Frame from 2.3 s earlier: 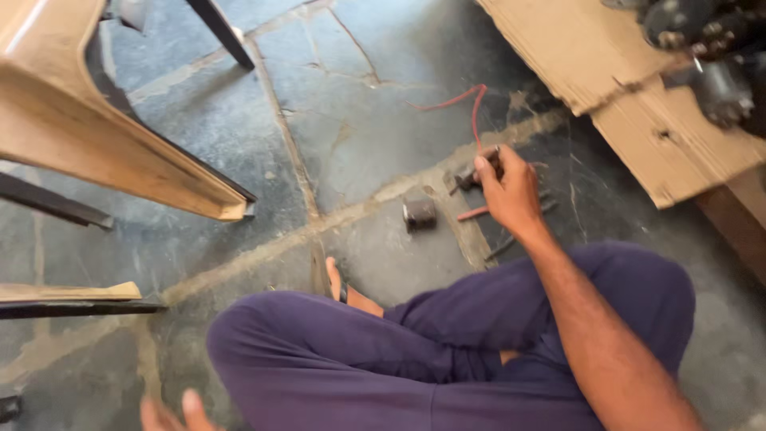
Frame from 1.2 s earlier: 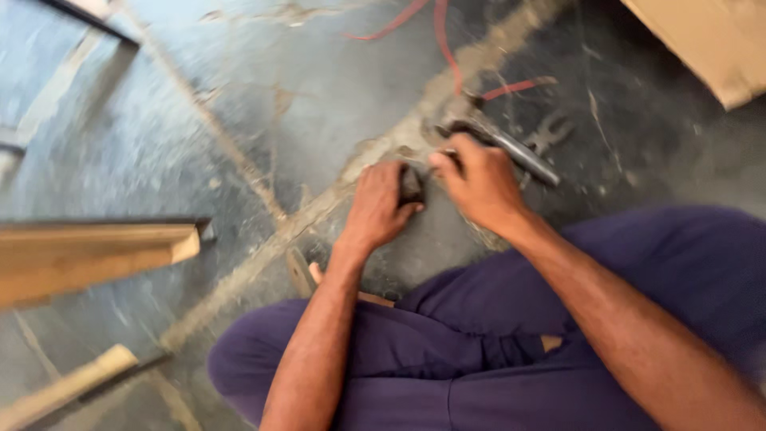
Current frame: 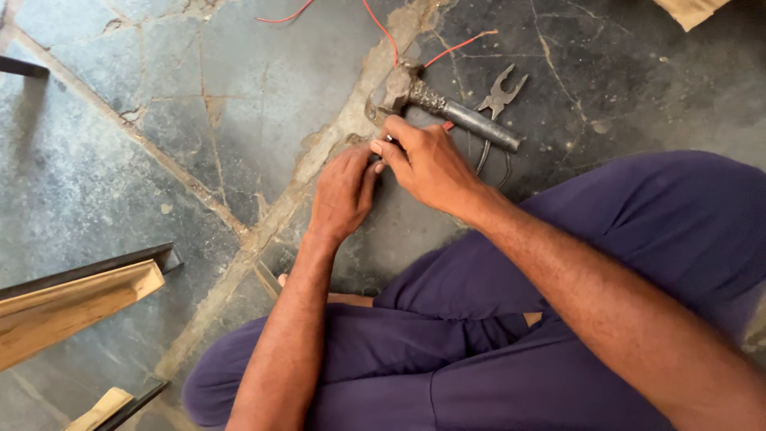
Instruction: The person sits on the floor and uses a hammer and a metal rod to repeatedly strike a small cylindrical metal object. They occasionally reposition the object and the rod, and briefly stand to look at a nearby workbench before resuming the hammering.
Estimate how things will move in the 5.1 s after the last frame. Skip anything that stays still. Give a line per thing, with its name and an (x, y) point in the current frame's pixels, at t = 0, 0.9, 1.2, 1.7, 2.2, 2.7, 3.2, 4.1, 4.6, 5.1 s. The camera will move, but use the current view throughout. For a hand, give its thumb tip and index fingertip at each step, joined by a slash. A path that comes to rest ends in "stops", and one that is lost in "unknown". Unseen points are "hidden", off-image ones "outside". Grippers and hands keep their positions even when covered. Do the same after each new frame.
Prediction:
metal hammer: (440, 105) (423, 88) (426, 128) (406, 151) (398, 154) (445, 137) (440, 135) (408, 119) (415, 116) (415, 116)
thin metal rod: (382, 146) (383, 146) (386, 149) (381, 156) (382, 159) (384, 161) (366, 155) (371, 180) (391, 138) (402, 147)
left hand: (380, 165)/(377, 147) (378, 164)/(380, 151) (379, 164)/(377, 154) (377, 169)/(377, 152) (379, 169)/(378, 154) (378, 178)/(376, 164) (369, 169)/(368, 159) (376, 181)/(371, 164) (391, 195)/(371, 152) (391, 192)/(367, 149)
right hand: (378, 142)/(390, 146) (426, 108)/(435, 70) (432, 152)/(447, 103) (418, 176)/(425, 122) (417, 180)/(423, 131) (449, 181)/(458, 133) (450, 166)/(459, 120) (398, 160)/(391, 108) (394, 103)/(396, 107) (398, 147)/(401, 142)

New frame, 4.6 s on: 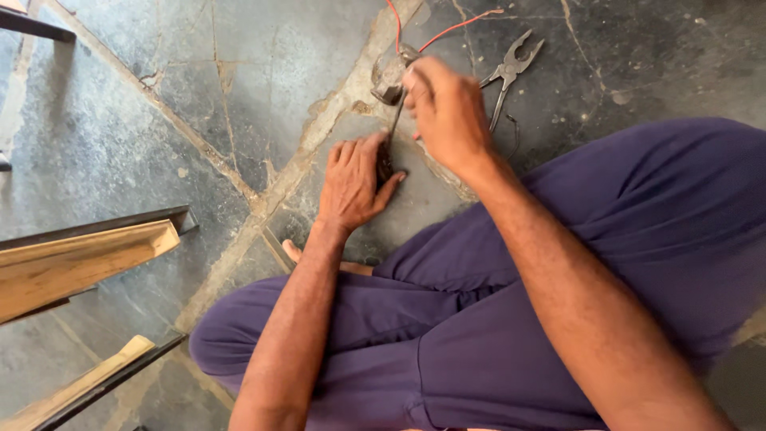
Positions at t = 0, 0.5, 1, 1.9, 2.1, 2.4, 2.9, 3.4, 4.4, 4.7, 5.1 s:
metal hammer: (397, 79) (397, 79) (397, 79) (418, 82) (467, 52) (490, 94) (402, 154) (487, 118) (420, 151) (427, 149) (419, 144)
thin metal rod: (396, 117) (406, 127) (391, 133) (389, 132) (383, 133) (379, 135) (389, 139) (399, 142) (387, 145) (391, 147) (379, 142)
left hand: (401, 176)/(381, 133) (400, 173)/(376, 129) (391, 155)/(387, 128) (390, 145)/(387, 134) (385, 146)/(381, 133) (383, 147)/(380, 139) (382, 157)/(382, 143) (392, 161)/(391, 149) (382, 159)/(383, 144) (388, 159)/(386, 143) (379, 158)/(377, 144)
right hand: (398, 81)/(402, 86) (402, 126)/(405, 121) (389, 132)/(395, 130) (420, 99)/(431, 57) (449, 74)/(461, 29) (468, 124)/(479, 80) (407, 177)/(415, 125) (456, 160)/(462, 137) (425, 173)/(434, 131) (429, 171)/(439, 144) (422, 166)/(431, 135)

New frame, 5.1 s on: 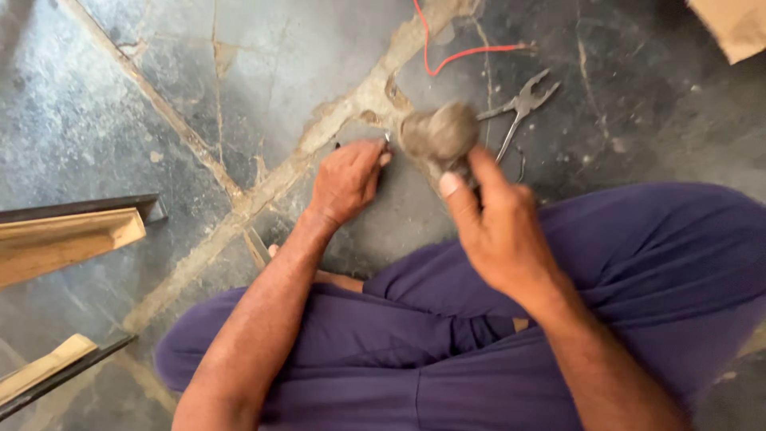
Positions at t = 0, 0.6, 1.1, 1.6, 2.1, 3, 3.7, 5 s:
metal hammer: (450, 153) (465, 138) (467, 139) (459, 164) (448, 155) (498, 149) (465, 136) (428, 162)
thin metal rod: (385, 142) (373, 133) (381, 140) (397, 147) (379, 133) (396, 153) (369, 117) hidden
left hand: (383, 159)/(383, 145) (381, 145)/(382, 138) (384, 149)/(383, 141) (387, 158)/(390, 146) (379, 150)/(379, 142) (383, 158)/(388, 144) (375, 135)/(373, 127) (384, 165)/(388, 152)
right hand: (448, 176)/(457, 145) (466, 161)/(469, 131) (464, 166)/(471, 123) (455, 194)/(462, 163) (448, 187)/(458, 141) (481, 178)/(481, 152) (460, 158)/(450, 149) (436, 190)/(444, 147)

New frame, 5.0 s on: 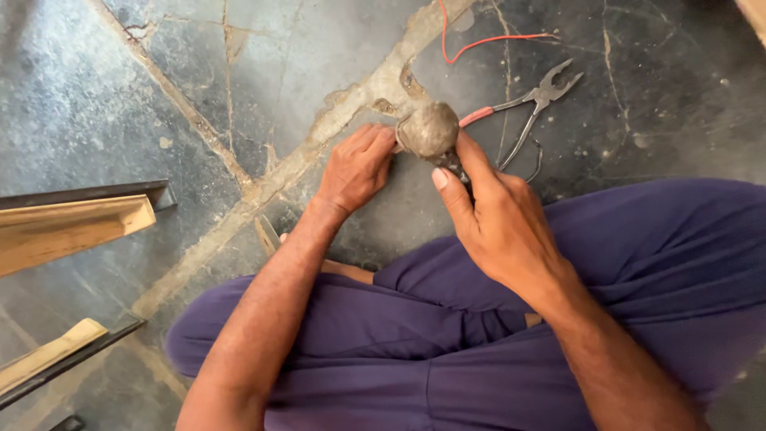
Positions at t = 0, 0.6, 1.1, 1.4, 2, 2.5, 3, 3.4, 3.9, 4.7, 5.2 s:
metal hammer: (438, 148) (415, 175) (477, 130) (467, 139) (627, 152) (468, 134) (468, 130) (472, 131) (471, 132) (464, 131) (466, 144)
thin metal rod: hidden hidden (383, 125) (395, 144) (407, 140) (357, 103) (377, 135) (365, 127) (374, 146) (378, 143) (387, 152)
left hand: (391, 153)/(396, 139) (381, 159)/(390, 137) (384, 141)/(384, 132) (383, 158)/(388, 139) (390, 160)/(396, 144) (365, 123)/(364, 118) (380, 148)/(382, 139) (374, 140)/(375, 134) (382, 160)/(382, 154) (381, 158)/(386, 149) (382, 169)/(389, 155)
right hand: (446, 177)/(455, 133) (418, 198)/(429, 156) (478, 160)/(477, 141) (462, 167)/(471, 132) (550, 187)/(536, 172) (467, 157)/(461, 135) (465, 148)/(448, 140) (469, 150)/(457, 134) (467, 148)/(457, 133) (461, 149)/(451, 137) (461, 164)/(470, 119)

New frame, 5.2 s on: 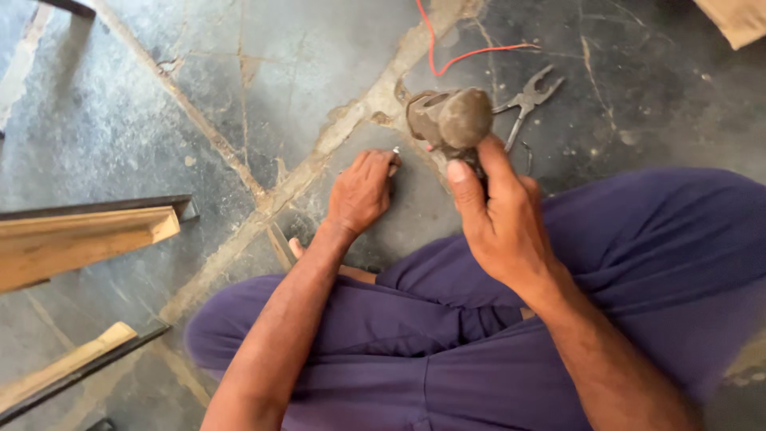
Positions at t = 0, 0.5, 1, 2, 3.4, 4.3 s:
metal hammer: (461, 144) (512, 134) (469, 139) (459, 141) (444, 178) (520, 134)
thin metal rod: (394, 156) (417, 159) (402, 155) (371, 147) (409, 174) (388, 165)
left hand: (389, 172)/(395, 159) (408, 172)/(410, 158) (407, 181)/(412, 165) (376, 165)/(378, 157) (401, 191)/(402, 179) (391, 178)/(388, 172)
right hand: (456, 162)/(465, 120) (498, 166)/(498, 179) (456, 165)/(454, 158) (452, 155)/(445, 144) (438, 199)/(445, 174) (524, 144)/(504, 158)

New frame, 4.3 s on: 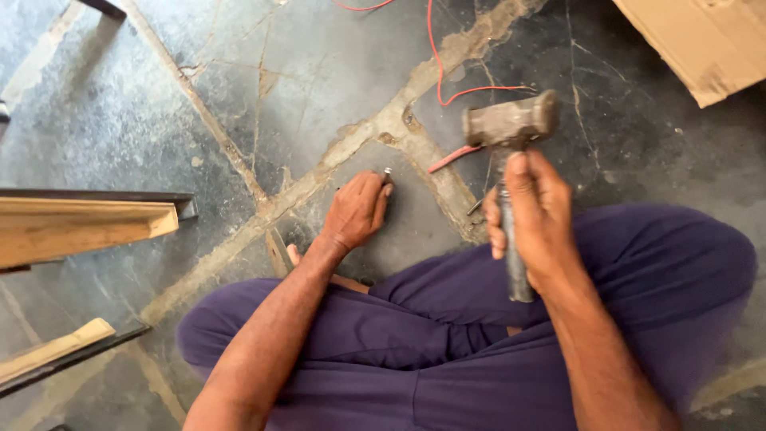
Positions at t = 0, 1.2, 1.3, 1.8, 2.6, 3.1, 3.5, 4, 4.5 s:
metal hammer: (511, 150) (495, 147) (495, 148) (483, 150) (451, 183) (421, 187) (502, 147) (463, 164) (438, 183)
thin metal rod: (385, 177) (375, 176) (377, 177) (383, 188) (394, 184) (386, 157) (379, 165) (397, 191) hidden
right hand: (515, 158)/(496, 171) (500, 158)/(464, 165) (499, 156)/(462, 164) (485, 162)/(456, 165) (443, 213)/(453, 207) (421, 216)/(430, 192) (492, 165)/(480, 165) (459, 182)/(463, 193) (436, 204)/(448, 174)

